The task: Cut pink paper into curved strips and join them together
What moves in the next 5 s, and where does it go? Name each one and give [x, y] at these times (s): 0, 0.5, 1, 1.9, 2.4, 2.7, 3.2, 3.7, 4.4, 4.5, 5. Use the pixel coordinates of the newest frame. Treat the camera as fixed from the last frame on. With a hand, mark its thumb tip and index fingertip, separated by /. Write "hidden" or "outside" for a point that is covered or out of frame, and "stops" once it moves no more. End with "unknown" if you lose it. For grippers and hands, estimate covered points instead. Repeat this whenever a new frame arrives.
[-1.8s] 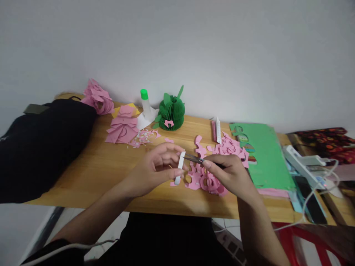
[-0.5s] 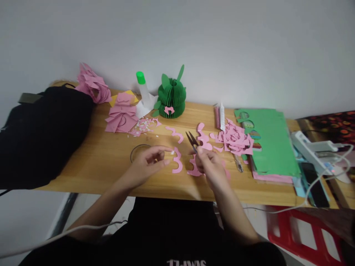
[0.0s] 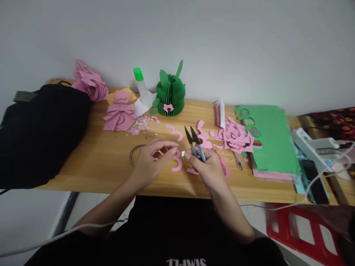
blue-handled thread snips: [196, 145] [195, 147] [203, 139] [204, 141] [193, 154] [190, 153] [191, 156] [192, 157] [192, 156] [191, 157] [186, 144]
small white piece of tape: [183, 154] [184, 155] [184, 152] [184, 148] [180, 139] [180, 141] [180, 143] [172, 140] [179, 142] [180, 143] hidden
left hand: [175, 150]/[178, 149] [180, 154]/[179, 158] [180, 148]/[177, 151] [183, 149]/[181, 151] [182, 141]/[177, 140] [181, 143]/[177, 143] [180, 146]/[177, 145] [172, 140]/[169, 140] [179, 163]/[180, 144] [179, 164]/[180, 145] [159, 156]/[166, 155]
right hand: [184, 154]/[185, 157] [185, 156]/[186, 161] [196, 147]/[189, 144] [201, 146]/[190, 148] [198, 155]/[187, 168] [198, 155]/[186, 170] [198, 157]/[186, 171] [201, 158]/[186, 174] [188, 161]/[189, 167] [189, 162]/[191, 168] [178, 145]/[178, 146]

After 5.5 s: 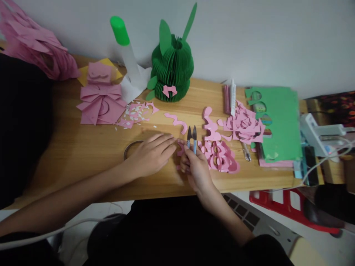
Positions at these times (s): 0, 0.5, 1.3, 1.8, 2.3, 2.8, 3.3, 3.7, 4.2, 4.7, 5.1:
blue-handled thread snips: [192, 141] [193, 141] [194, 143] [194, 143] [198, 144] [209, 152] [210, 156] [212, 155] stops
small white piece of tape: hidden hidden hidden hidden hidden [189, 150] [205, 139] [208, 138] [210, 140] [212, 141] [208, 140]
left hand: [168, 153]/[177, 149] [169, 155]/[180, 155] [169, 155]/[179, 152] [171, 155]/[179, 148] [168, 153]/[181, 150] [188, 151]/[186, 150] [205, 143]/[200, 144] [207, 138]/[205, 141] [207, 139]/[207, 147] [206, 141]/[210, 147] [202, 139]/[205, 147]
right hand: [183, 143]/[180, 142] [184, 143]/[183, 144] [185, 145]/[183, 145] [186, 145]/[184, 145] [189, 146]/[186, 144] [218, 152]/[192, 163] [216, 169]/[198, 166] [212, 167]/[200, 164] [213, 169]/[203, 162] [213, 169]/[205, 162] [214, 167]/[204, 167]

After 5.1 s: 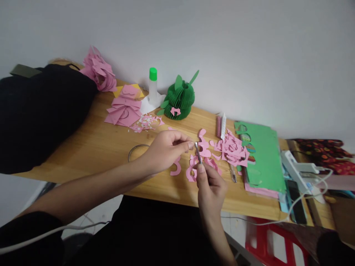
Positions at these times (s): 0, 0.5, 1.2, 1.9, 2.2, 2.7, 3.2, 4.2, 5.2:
blue-handled thread snips: [199, 157] [211, 149] [212, 152] [215, 151] [214, 152] [208, 152] [208, 149] [197, 158] [197, 157]
small white piece of tape: [196, 145] [198, 152] [199, 153] [199, 153] [199, 154] [195, 155] [195, 156] [194, 143] [193, 143]
left hand: [192, 144]/[193, 149] [197, 152]/[194, 161] [196, 153]/[195, 160] [194, 152]/[193, 155] [193, 149]/[191, 149] [195, 154]/[192, 157] [191, 155]/[191, 158] [193, 144]/[193, 143] [194, 144]/[195, 145]
right hand: [198, 166]/[191, 169] [202, 155]/[198, 159] [200, 155]/[197, 160] [203, 155]/[197, 156] [203, 156]/[198, 159] [198, 158]/[194, 159] [200, 155]/[196, 160] [204, 162]/[191, 170] [204, 161]/[192, 171]

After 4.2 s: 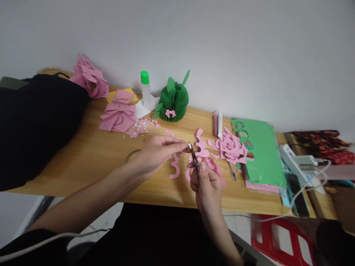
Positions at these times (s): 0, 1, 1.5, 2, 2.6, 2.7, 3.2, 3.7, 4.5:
blue-handled thread snips: [195, 160] [194, 159] [194, 159] [194, 161] [193, 164] [193, 164] [194, 165] [193, 175] [195, 165]
small white piece of tape: [190, 146] [189, 146] [189, 146] [190, 148] [189, 150] [189, 151] [190, 153] [184, 164] [175, 151]
left hand: [189, 146]/[189, 146] [190, 147]/[191, 147] [191, 148]/[190, 149] [192, 154]/[189, 151] [191, 152]/[186, 151] [190, 154]/[186, 153] [186, 151]/[182, 152] [181, 163]/[191, 151] [174, 168]/[172, 153]
right hand: [201, 163]/[189, 172] [202, 163]/[190, 174] [201, 164]/[194, 180] [199, 166]/[189, 175] [199, 171]/[186, 171] [199, 171]/[187, 170] [197, 174]/[189, 173] [197, 181]/[191, 180] [187, 170]/[184, 168]

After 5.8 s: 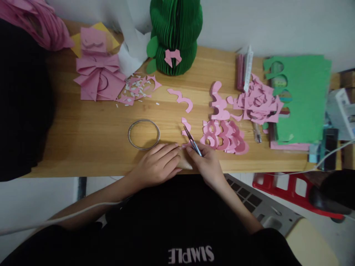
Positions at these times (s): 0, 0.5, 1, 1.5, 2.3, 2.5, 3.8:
blue-handled thread snips: [193, 143] [193, 143] [193, 144] [201, 140] [193, 136] [189, 137] [186, 134]
wavy pink paper strip: [186, 132] [186, 132] [186, 132] [186, 132] [182, 138] stops
left hand: [180, 167]/[180, 159] [184, 171]/[181, 156] [189, 181]/[185, 157] [180, 159]/[191, 152] [184, 171]/[181, 149] [183, 169]/[181, 146] [186, 167]/[181, 141]
right hand: [186, 147]/[183, 148] [186, 147]/[182, 149] [188, 149]/[183, 151] [192, 148]/[190, 154] [188, 140]/[187, 145] [184, 141]/[184, 148] [182, 137]/[183, 144]

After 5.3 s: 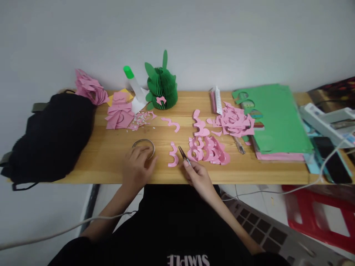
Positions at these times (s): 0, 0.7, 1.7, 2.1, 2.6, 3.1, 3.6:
blue-handled thread snips: [185, 157] [189, 136] [199, 130] [201, 130] [194, 130] [188, 132] [197, 126]
white tape roll: [143, 149] [172, 153] [178, 143] [177, 145] [173, 144] [166, 142] [179, 142]
left hand: [156, 156]/[155, 153] [165, 167]/[167, 159] [168, 155]/[172, 154] [171, 158]/[171, 159] [174, 156]/[175, 149] [175, 154]/[174, 155] [170, 154]/[172, 153]
right hand: [184, 161]/[184, 172] [179, 144]/[189, 159] [188, 130]/[199, 149] [187, 134]/[200, 151] [182, 137]/[193, 151] [174, 141]/[176, 147] [188, 126]/[196, 143]

